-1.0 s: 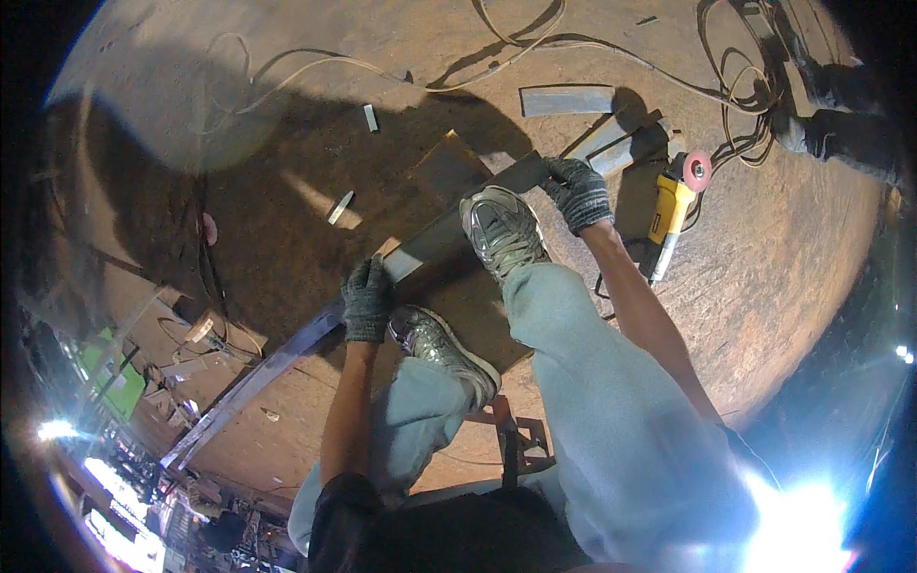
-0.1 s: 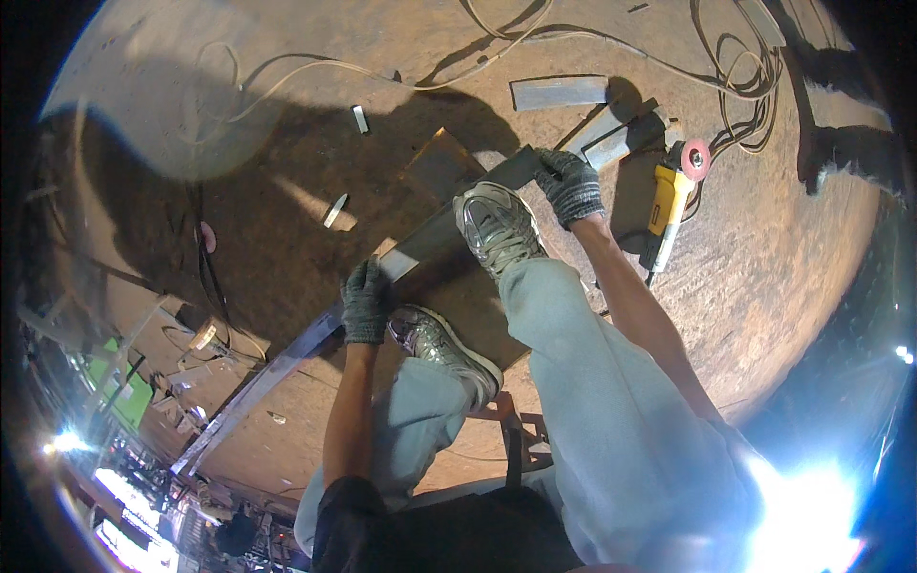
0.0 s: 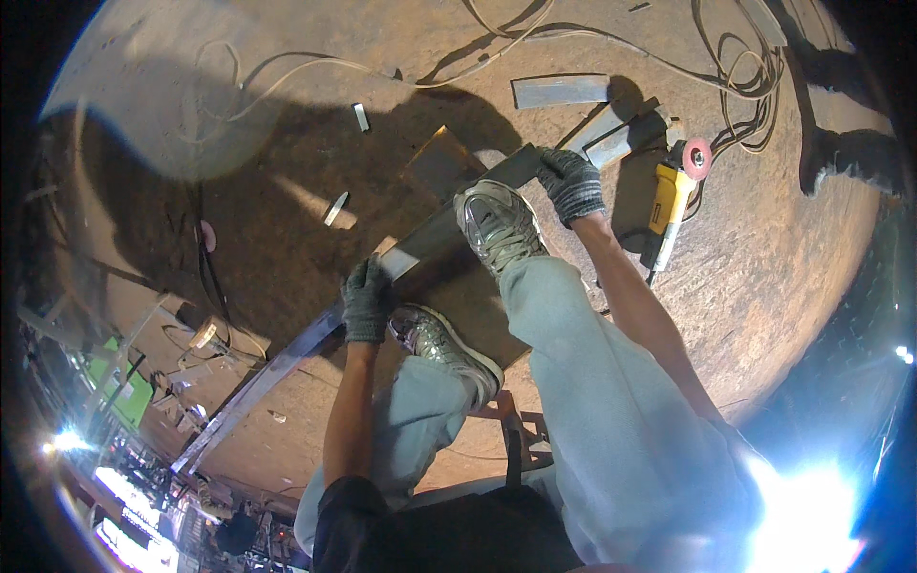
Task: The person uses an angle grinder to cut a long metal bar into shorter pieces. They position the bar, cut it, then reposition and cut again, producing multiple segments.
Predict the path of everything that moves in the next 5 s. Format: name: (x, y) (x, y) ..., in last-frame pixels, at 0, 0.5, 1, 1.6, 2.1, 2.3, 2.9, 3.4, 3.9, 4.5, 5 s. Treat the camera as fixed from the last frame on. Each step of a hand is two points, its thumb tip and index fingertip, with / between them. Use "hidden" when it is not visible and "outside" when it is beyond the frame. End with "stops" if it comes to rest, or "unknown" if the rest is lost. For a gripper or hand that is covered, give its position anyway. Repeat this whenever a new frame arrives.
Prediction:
shorter flat metal strip: (457, 216) (456, 210) (451, 211) (448, 213) (448, 213) (463, 210) (469, 196) (472, 196) (468, 198) (454, 204) (454, 204)
small pointed chalk marker: (337, 209) (337, 209) (337, 209) (337, 209) (337, 209) (337, 209) (337, 209) (337, 209) (324, 217) (331, 308) (332, 306)
left hand: (388, 285)/(375, 257) (386, 279)/(375, 252) (384, 279)/(377, 253) (381, 278)/(377, 256) (383, 279)/(376, 255) (386, 277)/(377, 254) (402, 266)/(390, 237) (357, 209)/(345, 202) (338, 213)/(328, 214) (335, 302)/(333, 301) (338, 298)/(336, 296)
right hand: (536, 172)/(539, 152) (534, 166)/(539, 148) (534, 167)/(536, 149) (532, 169)/(535, 150) (535, 168)/(539, 149) (495, 186)/(496, 175) (428, 239)/(407, 223) (428, 234)/(411, 221) (435, 235)/(407, 230) (418, 230)/(398, 242) (424, 230)/(401, 242)

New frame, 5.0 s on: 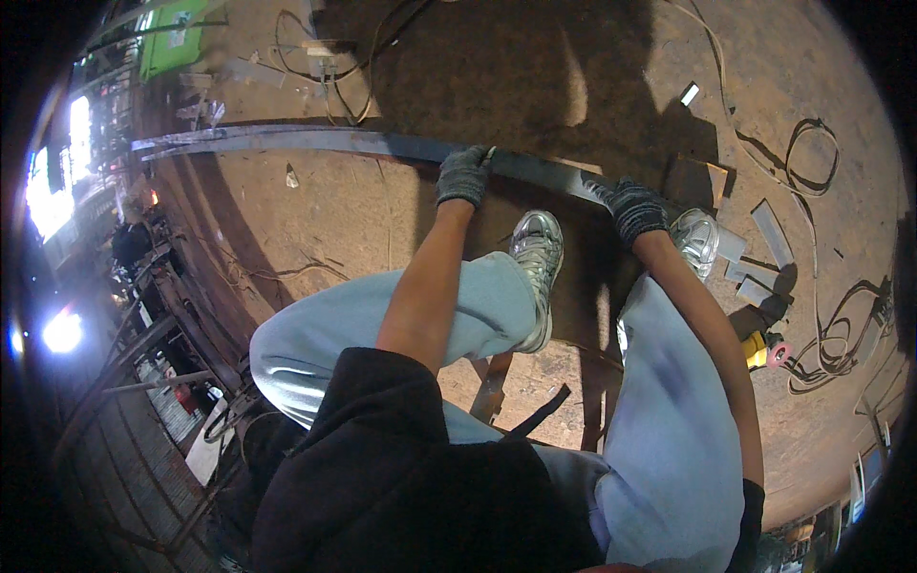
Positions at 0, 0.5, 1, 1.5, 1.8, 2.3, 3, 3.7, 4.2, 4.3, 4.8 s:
long flat metal bar: (426, 149) (426, 149) (426, 149) (426, 149) (426, 149) (416, 150) (471, 139) (487, 137) (536, 156) (533, 155) (475, 163)
shorter flat metal strip: (630, 201) (632, 198) (630, 200) (629, 198) (629, 204) (629, 199) (717, 102) (723, 108) stops
small pointed chalk marker: (489, 155) (490, 154) (492, 154) (482, 207) (504, 100) (509, 83) stops
left hand: (492, 154)/(486, 150) (476, 201)/(471, 199) (491, 156)/(486, 153) (485, 212)/(477, 205) (501, 117)/(490, 104) (461, 155)/(467, 138) (556, 157)/(560, 146) (526, 139)/(528, 135) (622, 181)/(624, 172) (625, 170)/(625, 161) (599, 150)/(588, 105)
right hand: (616, 195)/(589, 180) (618, 193)/(590, 179) (620, 196)/(593, 181) (615, 192)/(593, 176) (606, 206)/(610, 180) (616, 206)/(610, 186) (717, 115)/(733, 82) (706, 377)/(711, 371) (680, 380)/(683, 376) (678, 373)/(681, 369) (653, 382)/(658, 379)

